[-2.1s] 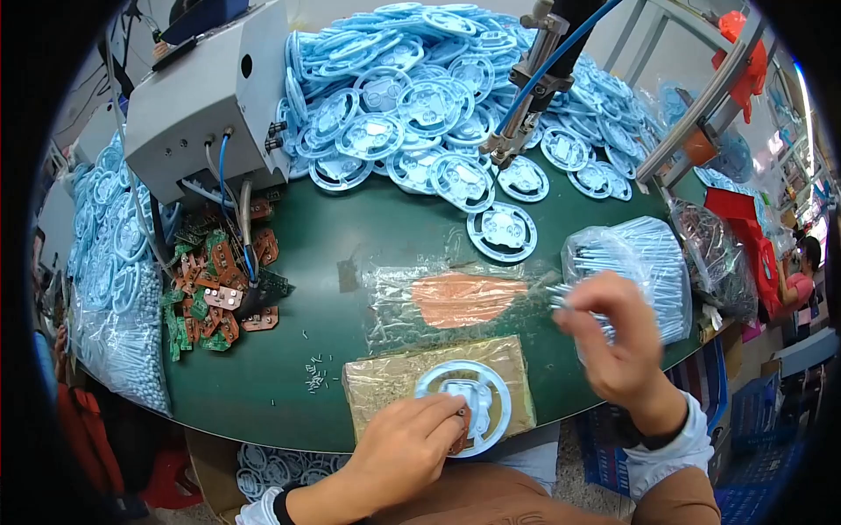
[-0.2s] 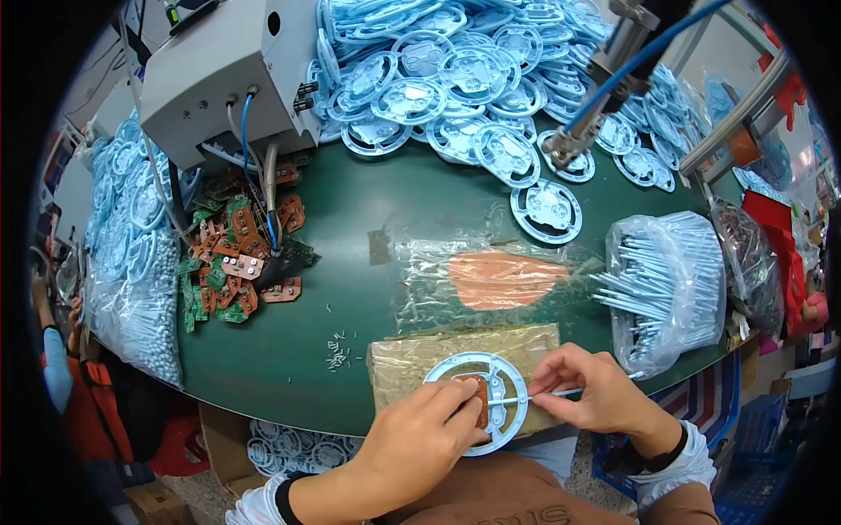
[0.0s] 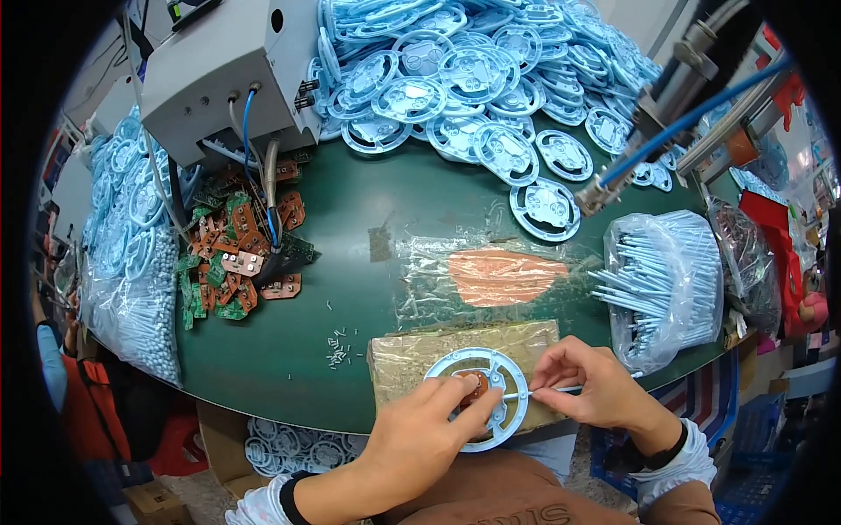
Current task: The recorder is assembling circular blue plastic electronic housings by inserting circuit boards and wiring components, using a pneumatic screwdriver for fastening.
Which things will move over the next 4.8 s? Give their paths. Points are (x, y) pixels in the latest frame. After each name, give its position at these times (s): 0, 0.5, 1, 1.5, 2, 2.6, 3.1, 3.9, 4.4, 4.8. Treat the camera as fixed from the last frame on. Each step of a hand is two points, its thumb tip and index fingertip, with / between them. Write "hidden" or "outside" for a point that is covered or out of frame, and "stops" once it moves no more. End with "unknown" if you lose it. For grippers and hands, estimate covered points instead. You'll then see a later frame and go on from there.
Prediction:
black pneumatic screwdriver: (703, 66) (745, 59) (680, 400) (654, 409) (745, 412) (633, 376) (714, 456) (680, 492) (551, 494) (790, 337)
round blue housing base: (476, 399) (481, 395) (473, 395) (482, 393) (481, 399) (486, 396) (477, 385) (479, 383) (475, 381) (478, 391)
thin blue plastic rod: (562, 388) (531, 393) stops
left hand: (475, 430)/(487, 398) (476, 430)/(496, 398) (481, 438)/(487, 414) (485, 434)/(502, 403) (473, 456)/(463, 412) (477, 455)/(469, 411) (474, 443)/(463, 395) (475, 440)/(464, 394) (475, 440)/(464, 394) (501, 325)/(479, 298)
right hand: (540, 395)/(540, 370) (764, 84)/(713, 27) (779, 430)/(776, 367) (722, 468)/(719, 429) unknown

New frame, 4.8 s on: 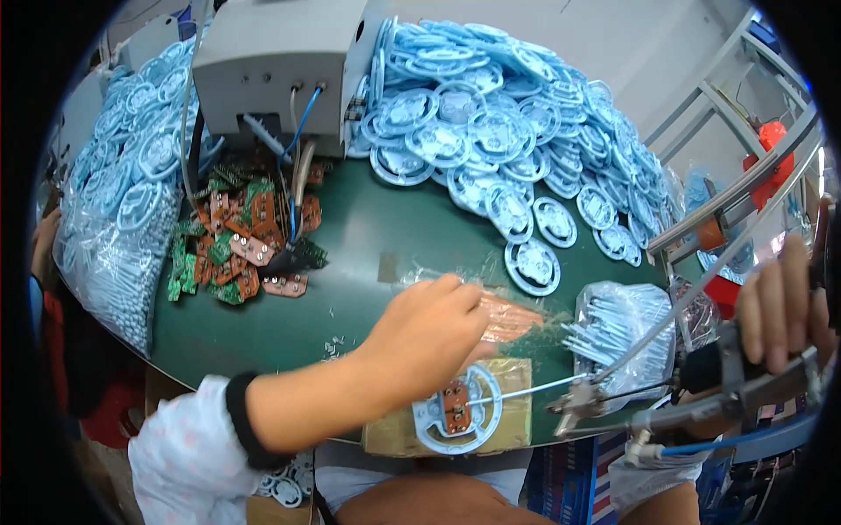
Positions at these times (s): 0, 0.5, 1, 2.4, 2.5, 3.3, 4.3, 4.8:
black pneumatic screwdriver: (729, 365) (770, 205) (743, 159) (743, 159) (743, 159) (743, 159) (671, 404) (621, 431)
round blue housing base: (457, 408) (457, 408) (457, 408) (473, 426) (474, 427) (459, 399) (450, 408) (456, 407)
thin blue plastic rod: (528, 391) (528, 391) hidden (536, 380) (537, 381) (546, 373) hidden hidden
round blue housing cover: (532, 266) (521, 240) (511, 330) (487, 429) (488, 430) (457, 417) (449, 401) (453, 400)
left hand: (486, 356)/(472, 330) (502, 267)/(501, 261) (476, 396)/(490, 371) (450, 441)/(461, 423) (451, 442)/(462, 425) (424, 424)/(416, 378) (431, 445)/(456, 369) (437, 445)/(465, 370)
right hand: (810, 321)/(800, 296) (728, 245)/(729, 168) (533, 339)/(506, 305) (489, 456)/(473, 438) (490, 457)/(474, 439) (480, 423)/(486, 400) (777, 359)/(750, 367) (708, 442)/(762, 314)

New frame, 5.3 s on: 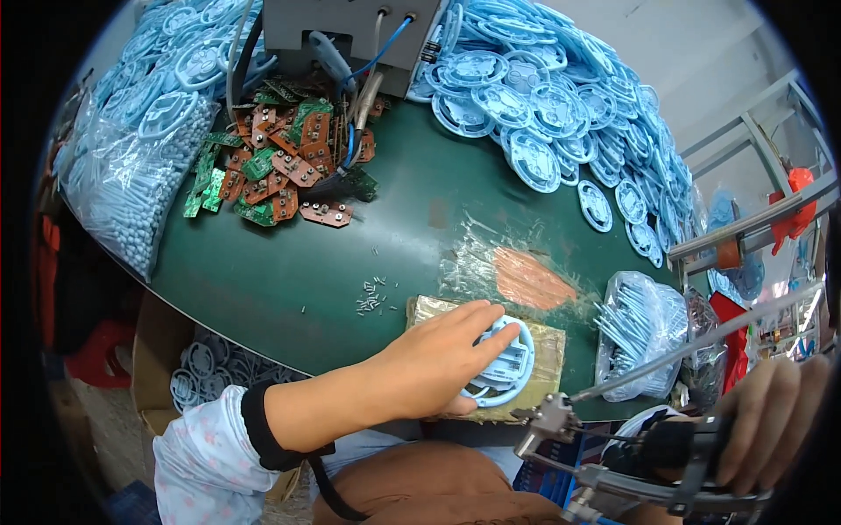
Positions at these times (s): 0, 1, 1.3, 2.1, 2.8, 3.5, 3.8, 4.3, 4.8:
black pneumatic screwdriver: (696, 449) (708, 425) (659, 398) (704, 376) (684, 347) (662, 318) (652, 327) (633, 345) (726, 266)
round blue housing base: (493, 367) (497, 366) (499, 365) (466, 365) (490, 384) (479, 385) (476, 387) (473, 383) (485, 377)
round blue housing cover: (495, 360) (501, 357) (502, 357) (467, 356) (493, 376) (482, 378) (477, 380) (474, 378) (485, 371)
left hand: (466, 399)/(512, 326) (472, 396)/(518, 328) (475, 399)/(520, 327) (453, 412)/(514, 380) (464, 415)/(514, 370) (467, 408)/(493, 329) (465, 407)/(484, 294) (466, 405)/(481, 296) (449, 447)/(444, 414)

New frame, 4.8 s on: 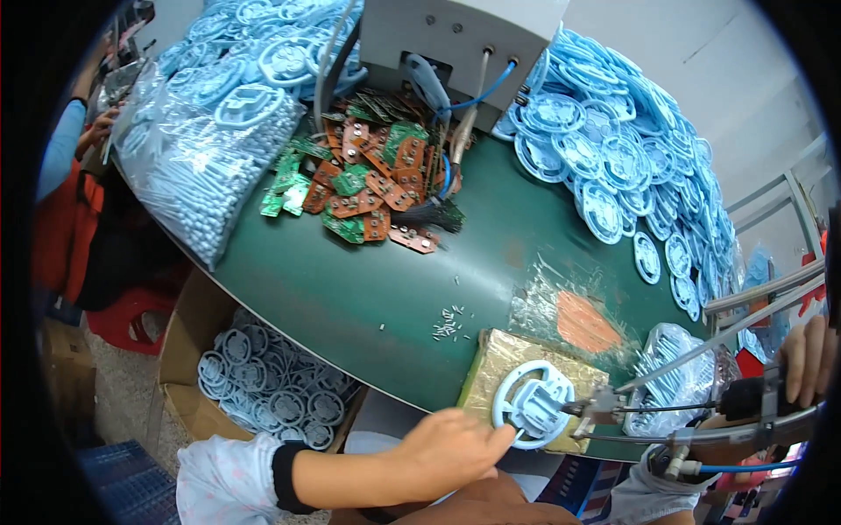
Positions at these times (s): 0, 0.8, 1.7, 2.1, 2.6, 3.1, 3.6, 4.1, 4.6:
black pneumatic screwdriver: (749, 331) (800, 264) (793, 208) stops
round blue housing cover: (601, 211) (601, 211) (590, 246) stops
brown circuit board: hidden (260, 202) (459, 345) (518, 386) (489, 389) (492, 394) (508, 383) stops
round blue housing base: (677, 255) (677, 255) (677, 255) (677, 255) (677, 255) (659, 261) (603, 402) (574, 410) (574, 410)
thin blue plastic rod: hidden hidden hidden hidden hidden hidden hidden (635, 374) (667, 392)
left hand: (490, 469)/(491, 439) (249, 214)/(247, 207) (432, 352)/(435, 331) (504, 398)/(505, 383) (462, 397)/(465, 386) (472, 399)/(477, 385) (495, 393)/(485, 388) (489, 398)/(496, 392) (496, 390)/(512, 379)

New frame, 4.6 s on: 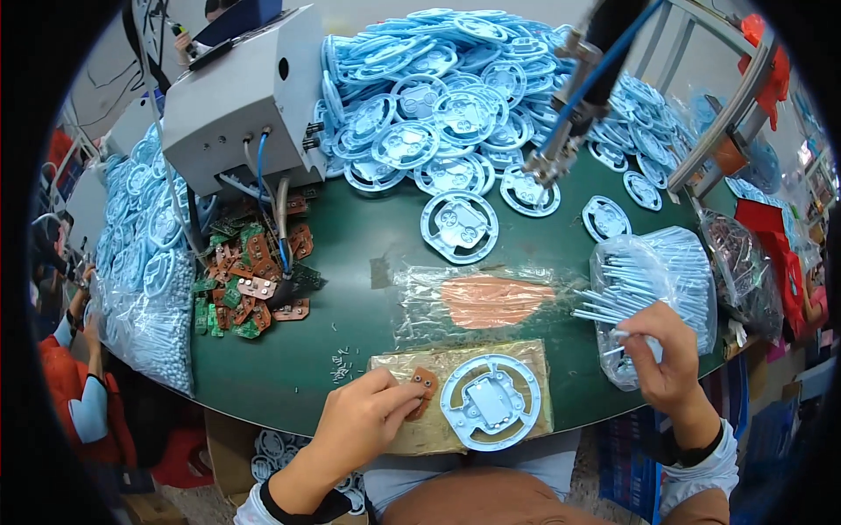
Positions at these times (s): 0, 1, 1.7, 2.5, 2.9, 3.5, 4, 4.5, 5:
black pneumatic screwdriver: (605, 52) (605, 52) (605, 52) (605, 52) (605, 52) (605, 52) (605, 52) (605, 52) (671, 361)
brown circuit board: (420, 391) hidden (473, 417) (485, 414) (481, 410) (477, 414) (476, 415) (476, 408) (479, 397)
round blue housing base: (490, 402) (493, 404) (489, 406) (483, 414) stops
thin blue plastic rod: (618, 333) (540, 407) (534, 412) (532, 417) (529, 420) (528, 422) (528, 422) (552, 406) (552, 406)
left hand: (410, 404)/(418, 390) (453, 444)/(457, 439) (467, 429)/(473, 414) (478, 430)/(484, 419) (470, 433)/(481, 417) (474, 441)/(480, 416) (473, 453)/(482, 419) (472, 446)/(493, 420) (480, 447)/(502, 416)
right hand: (623, 337)/(623, 324) (565, 408)/(548, 396) (554, 410)/(546, 400) (547, 417)/(541, 410) (545, 419)/(538, 410) (542, 422)/(536, 413) (542, 422)/(536, 413) (574, 389)/(582, 359) (756, 275)/(721, 298)

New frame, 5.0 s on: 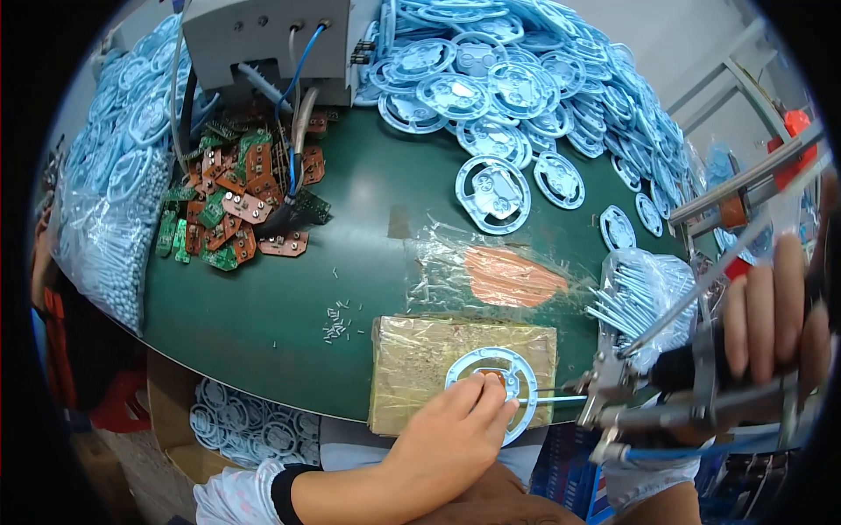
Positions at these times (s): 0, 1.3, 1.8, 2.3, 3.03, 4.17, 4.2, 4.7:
black pneumatic screwdriver: (710, 365) (681, 388) (642, 363) (670, 454) (693, 483) (811, 163) (807, 153) (758, 87)
round blue housing cover: (493, 194) (493, 194) (493, 194) (493, 194) (493, 194) (486, 199) (483, 197) (519, 330)
brown circuit board: (493, 379) (466, 393) (464, 390) (452, 381) (450, 387) (502, 423) (502, 423) hidden
round blue housing base: (491, 395) (478, 395) (475, 392) (469, 379) (470, 381) (480, 401) stops
left hand: (488, 433)/(515, 403) (471, 455)/(467, 408) (467, 453)/(466, 405) (463, 440)/(463, 384) (459, 438)/(464, 384) (472, 194)/(441, 181) (473, 193)/(447, 185) (487, 386)/(509, 370)

